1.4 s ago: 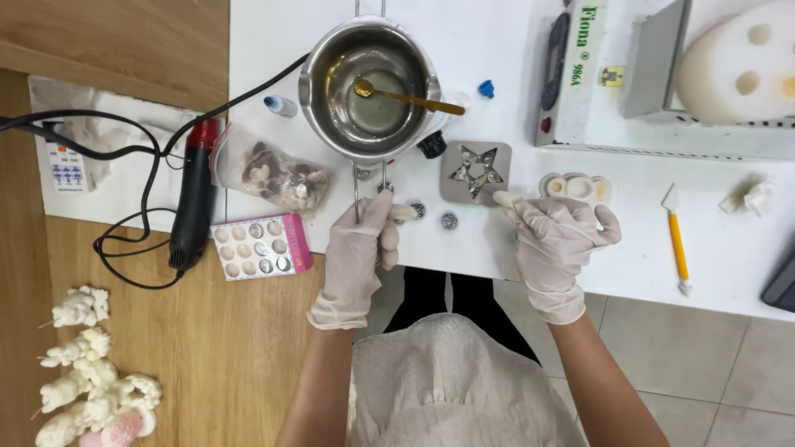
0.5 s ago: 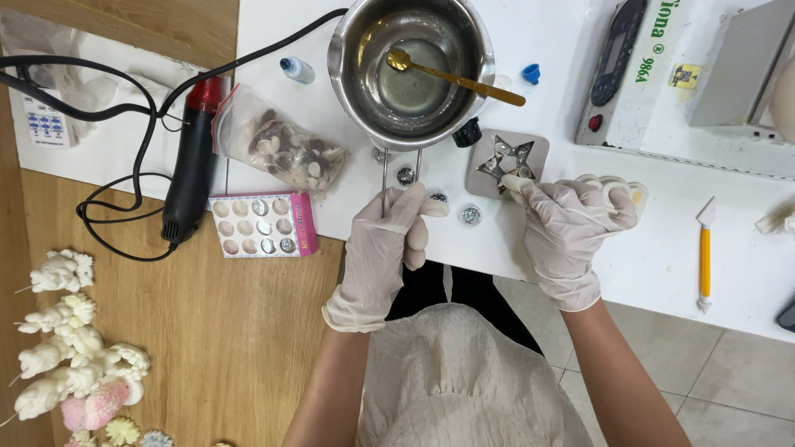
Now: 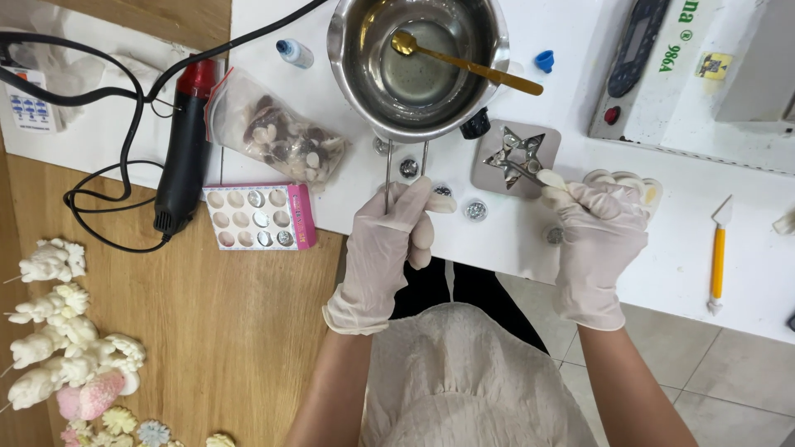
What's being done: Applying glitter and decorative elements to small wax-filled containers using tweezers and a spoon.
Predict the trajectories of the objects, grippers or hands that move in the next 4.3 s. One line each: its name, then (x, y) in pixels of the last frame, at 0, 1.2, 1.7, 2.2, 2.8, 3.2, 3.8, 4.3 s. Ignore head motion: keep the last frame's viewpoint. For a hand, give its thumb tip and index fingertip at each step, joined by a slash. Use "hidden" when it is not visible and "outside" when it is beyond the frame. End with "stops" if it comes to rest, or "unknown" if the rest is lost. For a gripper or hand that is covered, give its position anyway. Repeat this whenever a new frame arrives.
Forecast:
long gold spoon: (467, 65) (444, 68) (454, 66) (464, 75) (461, 78) (456, 81) (454, 70) (463, 79)
curved metal tweezers: (528, 175) (514, 193) (554, 197) (674, 228) (674, 216) (699, 220) (693, 227) (693, 227)
left hand: (423, 186)/(439, 209) (411, 188)/(432, 210) (420, 193)/(440, 211) (426, 189)/(453, 221) (420, 188)/(438, 210) (415, 191)/(418, 213) (413, 183)/(432, 215) (414, 197)/(415, 225)
right hand: (547, 192)/(562, 191) (523, 207)/(529, 211) (572, 217)/(585, 215) (697, 244)/(671, 260) (673, 242)/(680, 244) (697, 242)/(696, 253) (770, 219)/(792, 198) (504, 92)/(508, 105)

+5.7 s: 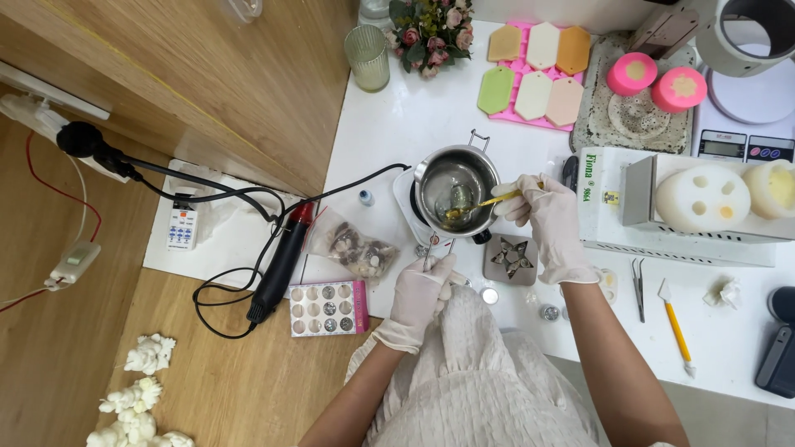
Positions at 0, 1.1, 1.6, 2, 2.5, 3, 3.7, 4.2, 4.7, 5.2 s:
long gold spoon: (487, 202) (492, 181) (487, 194) (488, 191) (485, 174) (479, 171) (493, 162) (488, 193) (495, 172) (497, 187)
right hand: (523, 177)/(506, 191) (527, 163)/(507, 174) (519, 169)/(506, 185) (518, 166)/(507, 181) (510, 161)/(496, 167) (498, 154)/(488, 163) (516, 146)/(506, 154) (513, 169)/(509, 182) (521, 154)/(512, 171) (520, 163)/(516, 181)

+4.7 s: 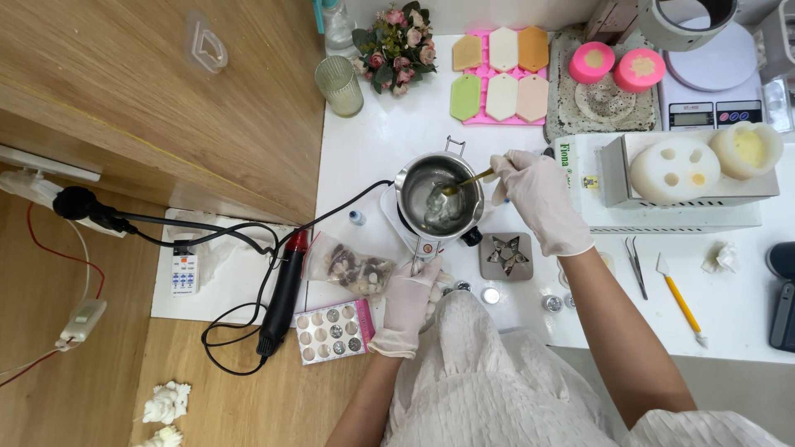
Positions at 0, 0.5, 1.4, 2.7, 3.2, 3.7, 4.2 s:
long gold spoon: (472, 180) (477, 194) (500, 217) (529, 259) (524, 262) (530, 253) (470, 198)
right hand: (494, 160)/(489, 177) (495, 168)/(495, 185) (545, 206)/(536, 219) (565, 250)/(558, 267) (546, 262)/(546, 266) (559, 259)/(550, 256) (485, 182)/(495, 195)

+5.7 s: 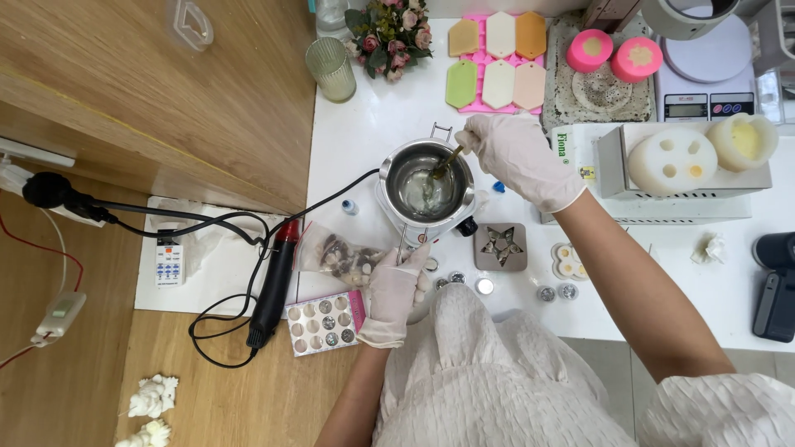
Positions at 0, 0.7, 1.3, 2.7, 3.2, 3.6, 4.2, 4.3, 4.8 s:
long gold spoon: (450, 159) (457, 167) (466, 180) (521, 253) (523, 251) (522, 249) (512, 252) (513, 252) (500, 189)
right hand: (460, 148)/(469, 153) (464, 145)/(476, 155) (489, 151)/(487, 172) (560, 242)/(555, 258) (559, 240)/(551, 253) (557, 241)/(550, 255) (542, 266)/(539, 261) (543, 265)/(540, 259) (544, 183)/(534, 196)

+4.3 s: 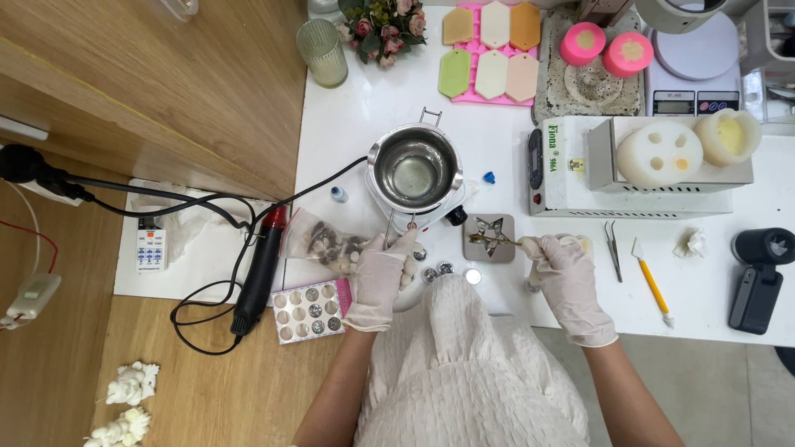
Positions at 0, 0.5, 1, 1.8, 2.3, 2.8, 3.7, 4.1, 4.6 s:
long gold spoon: (502, 240) (490, 174) (456, 155) (443, 153) (439, 162) (435, 172) (433, 175) (449, 161) (460, 158)
right hand: (531, 253)/(528, 247) (535, 169)/(524, 182) (475, 136)/(476, 157) (461, 136)/(465, 158) (457, 136)/(464, 158) (460, 134)/(465, 159) (455, 140)/(463, 160) (466, 136)/(477, 154) (482, 134)/(488, 152)

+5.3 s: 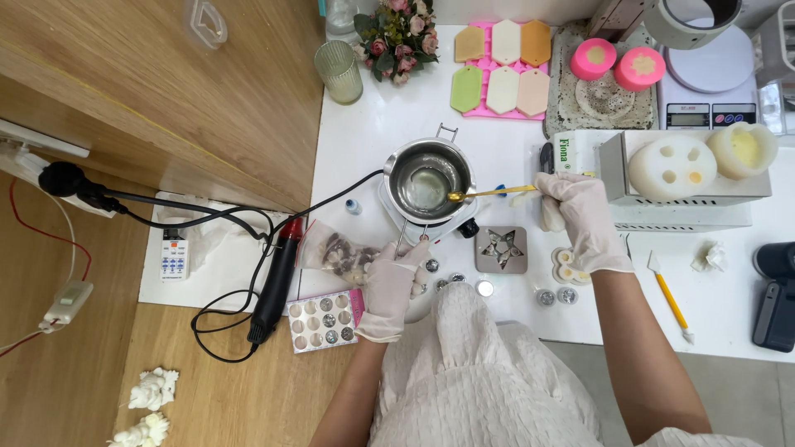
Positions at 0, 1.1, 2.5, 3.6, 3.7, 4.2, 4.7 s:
long gold spoon: (494, 192) (529, 254) (459, 170) (502, 206) (510, 221) (530, 255) (524, 253)
right hand: (539, 178)/(539, 194) (563, 249)/(555, 258) (475, 149)/(481, 162) (546, 194)/(542, 208) (558, 211)/(553, 224) (573, 251)/(565, 258) (561, 247)/(556, 259)

